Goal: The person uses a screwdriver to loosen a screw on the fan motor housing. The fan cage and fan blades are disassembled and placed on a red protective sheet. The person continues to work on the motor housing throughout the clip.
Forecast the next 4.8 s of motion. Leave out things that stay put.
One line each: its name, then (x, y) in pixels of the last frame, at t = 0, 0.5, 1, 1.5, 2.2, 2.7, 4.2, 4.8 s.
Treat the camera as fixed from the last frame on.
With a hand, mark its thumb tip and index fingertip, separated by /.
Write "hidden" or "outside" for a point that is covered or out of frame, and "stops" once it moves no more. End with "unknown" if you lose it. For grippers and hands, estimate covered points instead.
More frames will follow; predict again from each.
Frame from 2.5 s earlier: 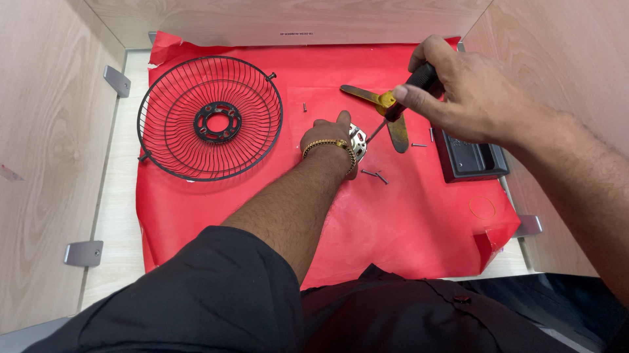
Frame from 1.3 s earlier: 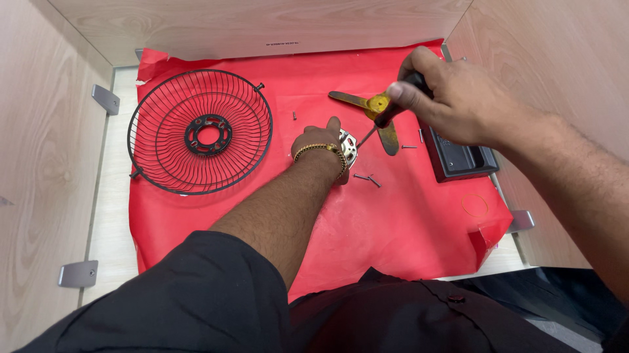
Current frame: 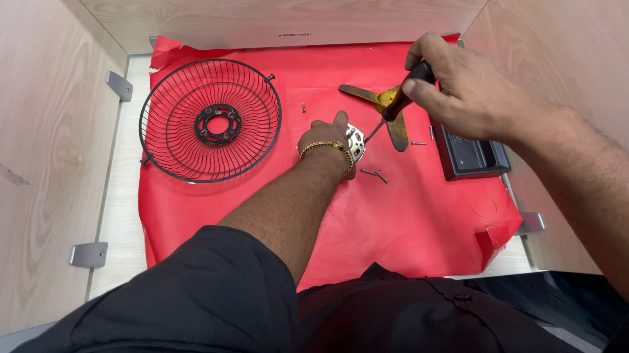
right hand: (414, 82)/(420, 66) (421, 75)/(424, 67) (417, 68)/(435, 73) (409, 94)/(421, 67) (418, 75)/(424, 72) (409, 75)/(426, 73) (407, 79)/(411, 65) (406, 87)/(415, 64)

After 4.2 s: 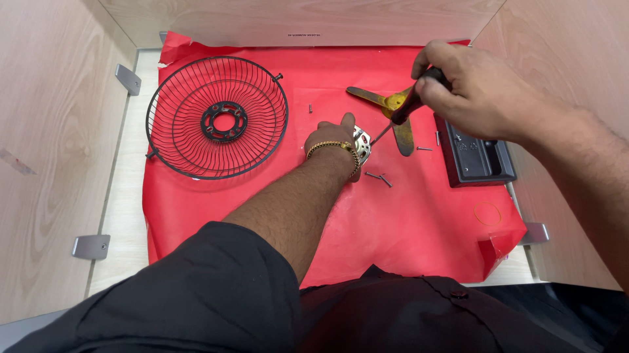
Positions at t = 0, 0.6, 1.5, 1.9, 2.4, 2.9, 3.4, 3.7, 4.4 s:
right hand: (416, 82)/(420, 68) (414, 90)/(424, 67) (421, 71)/(435, 81) (410, 86)/(416, 65) (418, 83)/(435, 84) (416, 93)/(415, 73) (412, 88)/(416, 77) (413, 85)/(415, 75) (425, 87)/(430, 65)

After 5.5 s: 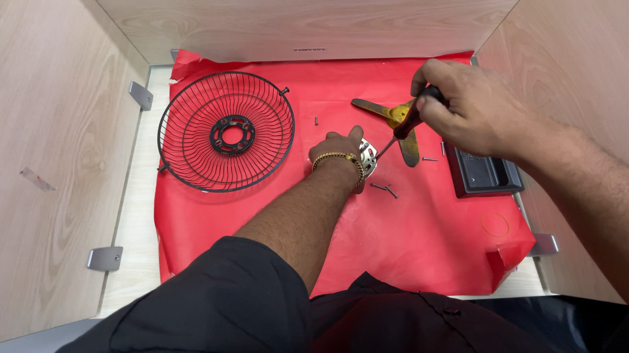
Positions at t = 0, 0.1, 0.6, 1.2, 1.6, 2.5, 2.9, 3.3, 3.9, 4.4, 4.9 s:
right hand: (421, 99)/(423, 89) (415, 98)/(426, 84) (417, 97)/(423, 86) (424, 97)/(428, 94) (415, 105)/(422, 83) (414, 104)/(426, 86) (421, 98)/(438, 97) (418, 103)/(425, 91) (421, 90)/(434, 88) (413, 106)/(417, 82) (424, 110)/(431, 94)

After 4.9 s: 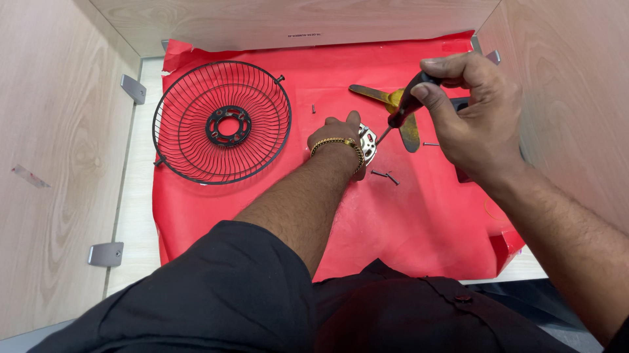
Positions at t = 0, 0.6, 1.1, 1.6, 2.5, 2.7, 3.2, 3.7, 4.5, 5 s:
left hand: (352, 177)/(346, 125) (353, 175)/(347, 124) (352, 176)/(346, 125) (373, 183)/(348, 124) (360, 181)/(349, 126) stops
right hand: (425, 89)/(432, 72) (414, 87)/(432, 73) (419, 78)/(431, 74) (435, 85)/(439, 67) (411, 95)/(423, 74) (410, 80)/(424, 62) (424, 81)/(427, 64) (413, 75)/(428, 71) (415, 75)/(424, 58) (429, 82)/(434, 70)

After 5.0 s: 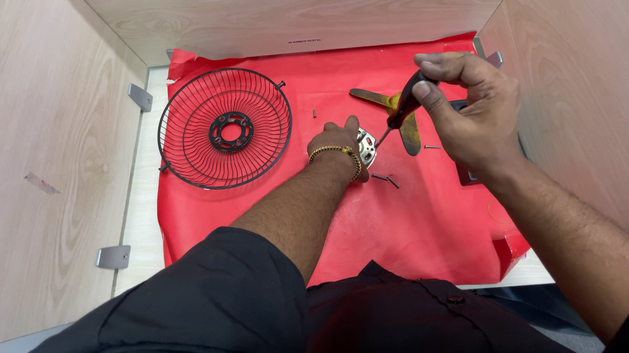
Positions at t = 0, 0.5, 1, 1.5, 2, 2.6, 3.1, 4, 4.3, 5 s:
right hand: (423, 88)/(428, 76) (416, 87)/(429, 71) (422, 91)/(438, 73) (425, 80)/(430, 70) (409, 94)/(417, 80) (420, 90)/(423, 79) (401, 103)/(413, 85) (404, 93)/(418, 83) (410, 87)/(425, 77) (424, 88)/(430, 75)

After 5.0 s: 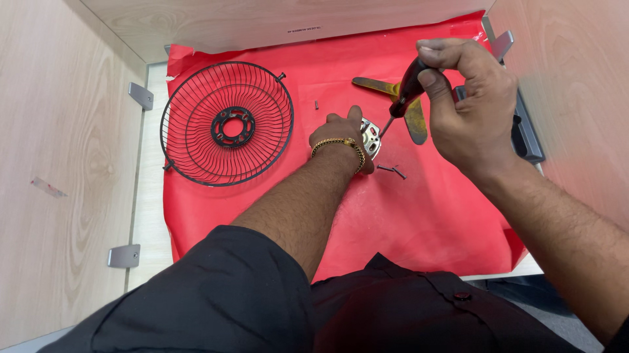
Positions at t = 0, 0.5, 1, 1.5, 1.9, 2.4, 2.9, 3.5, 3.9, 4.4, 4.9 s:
right hand: (427, 75)/(432, 61) (412, 78)/(418, 64) (405, 82)/(419, 70) (407, 77)/(419, 63) (407, 81)/(419, 68) (421, 82)/(424, 63) (411, 91)/(421, 72) (422, 79)/(428, 60) (431, 73)/(430, 58) (424, 77)/(428, 63) (408, 76)/(426, 62)

